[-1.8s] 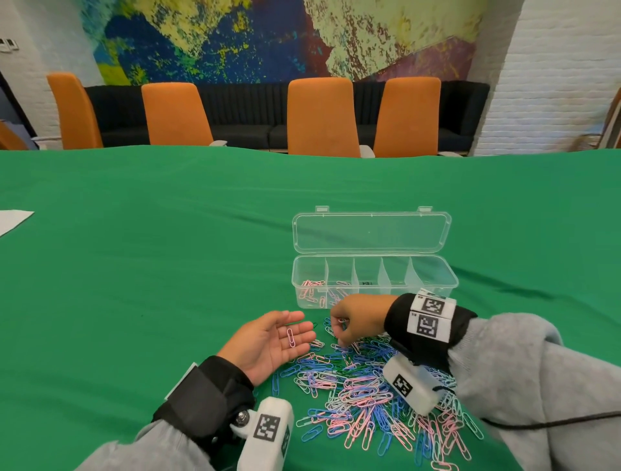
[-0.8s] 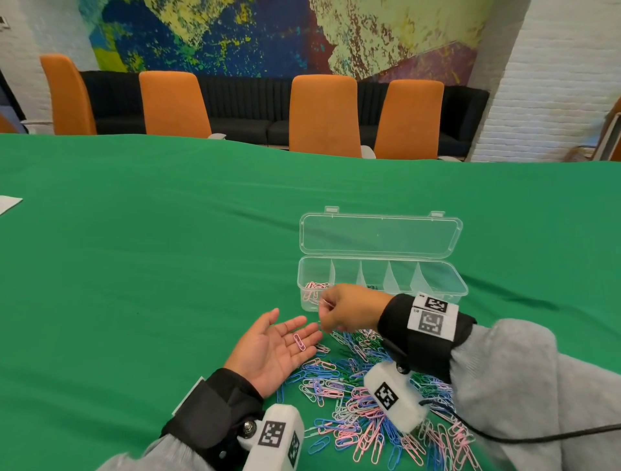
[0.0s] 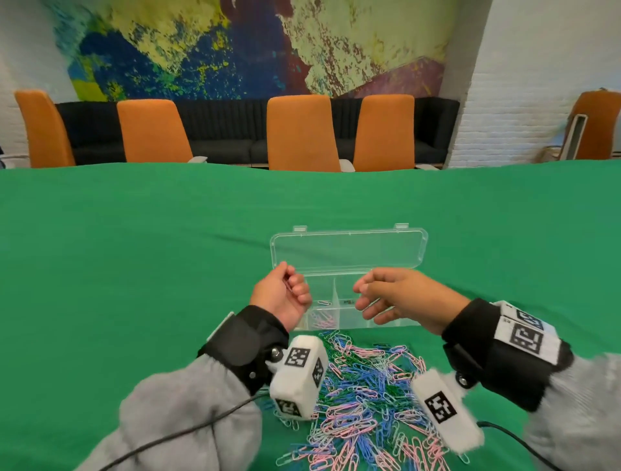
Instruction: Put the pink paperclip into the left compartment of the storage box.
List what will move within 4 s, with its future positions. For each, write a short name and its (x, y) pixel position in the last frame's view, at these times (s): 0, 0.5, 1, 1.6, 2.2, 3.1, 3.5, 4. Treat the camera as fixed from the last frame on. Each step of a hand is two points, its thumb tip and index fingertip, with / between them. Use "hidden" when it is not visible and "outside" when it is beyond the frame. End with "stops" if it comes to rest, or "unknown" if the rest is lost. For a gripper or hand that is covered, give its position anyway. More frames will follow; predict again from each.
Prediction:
bunch of pink paperclips: hidden hidden hidden hidden hidden (241, 366) (273, 370) (255, 363)
left hand: (285, 264)/(290, 273) (298, 249)/(315, 253) (270, 363)/(276, 366) (284, 388)/(281, 386) (288, 391)/(288, 384) (255, 342)/(260, 343) (272, 332)/(291, 345) (240, 336)/(262, 336)
right hand: (358, 289)/(354, 292) (372, 304)/(368, 308) (336, 374)/(339, 378) (313, 359)/(319, 355) (305, 363)/(309, 358) (298, 387)/(300, 382) (316, 357)/(312, 353) (300, 341)/(292, 338)

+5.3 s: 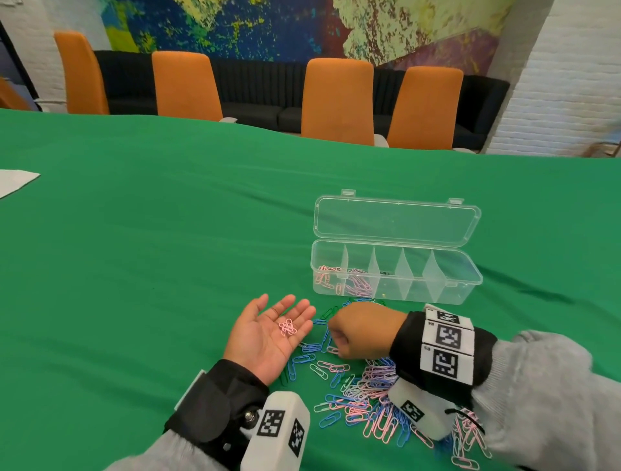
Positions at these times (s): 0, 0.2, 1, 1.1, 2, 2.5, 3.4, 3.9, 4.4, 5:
bunch of pink paperclips: (287, 327) (297, 334) (301, 334) (295, 331) (294, 332) (295, 332) (298, 333) stops
left hand: (271, 294)/(297, 298) (282, 298)/(310, 304) (288, 301)/(318, 310) (283, 301)/(312, 307) (284, 302)/(311, 308) (285, 303)/(312, 309) (288, 303)/(315, 309) (289, 302)/(322, 311) stops
right hand: (338, 340)/(344, 346) (325, 315)/(332, 320) (326, 308)/(325, 305) (345, 310)/(342, 310) (366, 330)/(364, 328) (369, 326)/(372, 332) (357, 316)/(359, 321) (343, 299)/(337, 295) (397, 326)/(389, 321) (353, 303)/(359, 308)

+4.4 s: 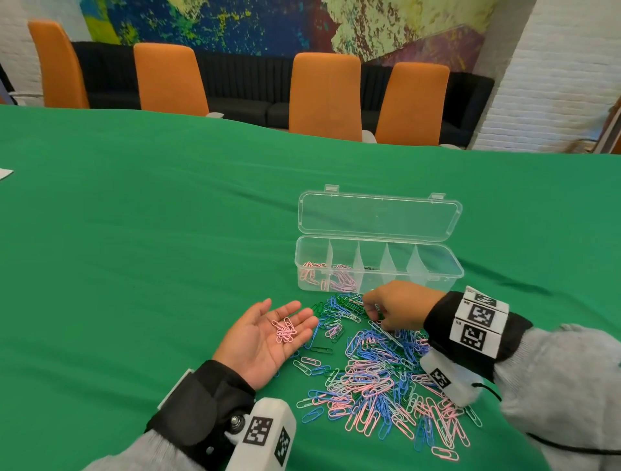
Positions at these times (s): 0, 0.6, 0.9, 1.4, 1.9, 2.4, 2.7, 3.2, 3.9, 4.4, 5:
bunch of pink paperclips: (283, 330) (286, 329) (252, 326) (269, 324) hidden hidden hidden hidden hidden hidden hidden
left hand: (272, 299)/(303, 305) (273, 299)/(305, 306) (251, 298)/(257, 309) (236, 290)/(289, 296) (283, 209)/(287, 228) (297, 199)/(308, 209) (348, 221)/(345, 234) (312, 363)/(313, 353) (340, 294)/(344, 290) (334, 334)/(331, 327) (336, 331)/(334, 328)
right hand: (382, 320)/(373, 316) (337, 298)/(343, 303) (306, 323)/(306, 316) (334, 334)/(341, 327) (550, 290)/(520, 294) (574, 306)/(537, 299) (539, 289)/(530, 297) (517, 297)/(518, 298) stops

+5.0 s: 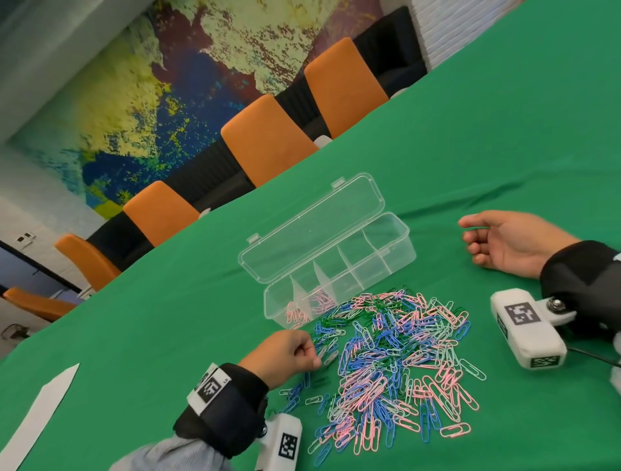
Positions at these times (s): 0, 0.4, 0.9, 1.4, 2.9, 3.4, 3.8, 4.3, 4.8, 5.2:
left hand: (323, 359)/(313, 360) (327, 359)/(321, 354) (330, 362)/(326, 361) (285, 326)/(282, 332) (319, 318)/(318, 318) (386, 341)/(384, 299) (346, 348)/(346, 310) (326, 344)/(330, 341) (320, 353)/(321, 340) (329, 347)/(325, 340)

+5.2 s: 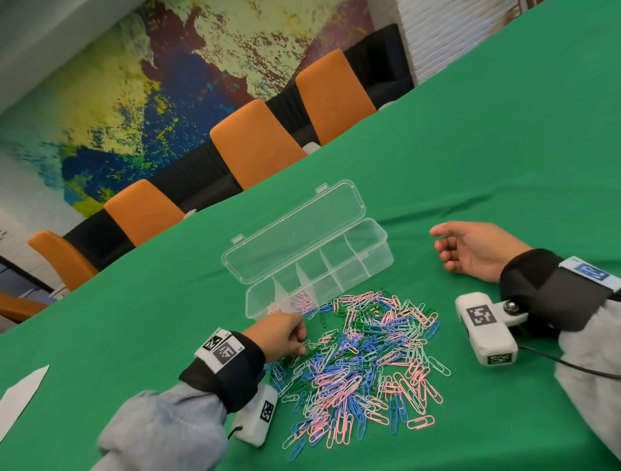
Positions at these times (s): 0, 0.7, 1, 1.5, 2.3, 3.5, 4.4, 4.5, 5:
left hand: (307, 347)/(304, 339) (296, 327)/(300, 327) (332, 336)/(327, 333) (310, 328)/(301, 322) (235, 285)/(240, 284) (328, 320)/(337, 303) (337, 337)/(341, 327) (341, 341)/(339, 334) (310, 329)/(306, 328)

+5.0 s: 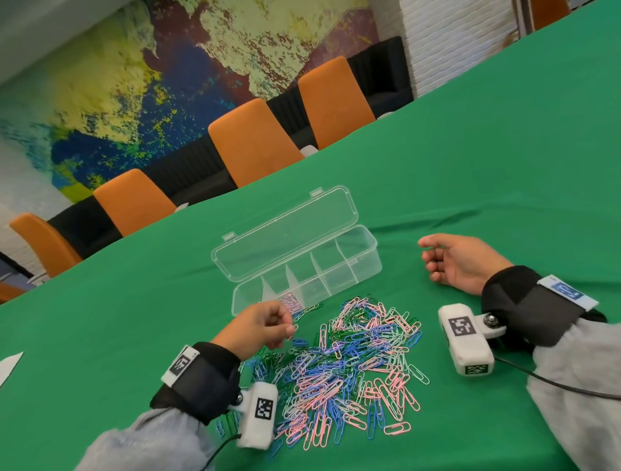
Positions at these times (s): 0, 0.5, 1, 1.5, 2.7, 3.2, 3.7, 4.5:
pink paperclip: (292, 332) (261, 323) (276, 329) (286, 330) stops
left hand: (295, 331)/(291, 330) (254, 303)/(267, 296) (250, 307)/(283, 302) (259, 307)/(294, 304) stops
right hand: (423, 244)/(421, 245) (386, 239)/(398, 240) (338, 309)/(331, 309) (340, 298)/(333, 300) (359, 289)/(356, 296) (370, 280)/(368, 283) (356, 291)/(353, 298) (344, 319)/(338, 316)

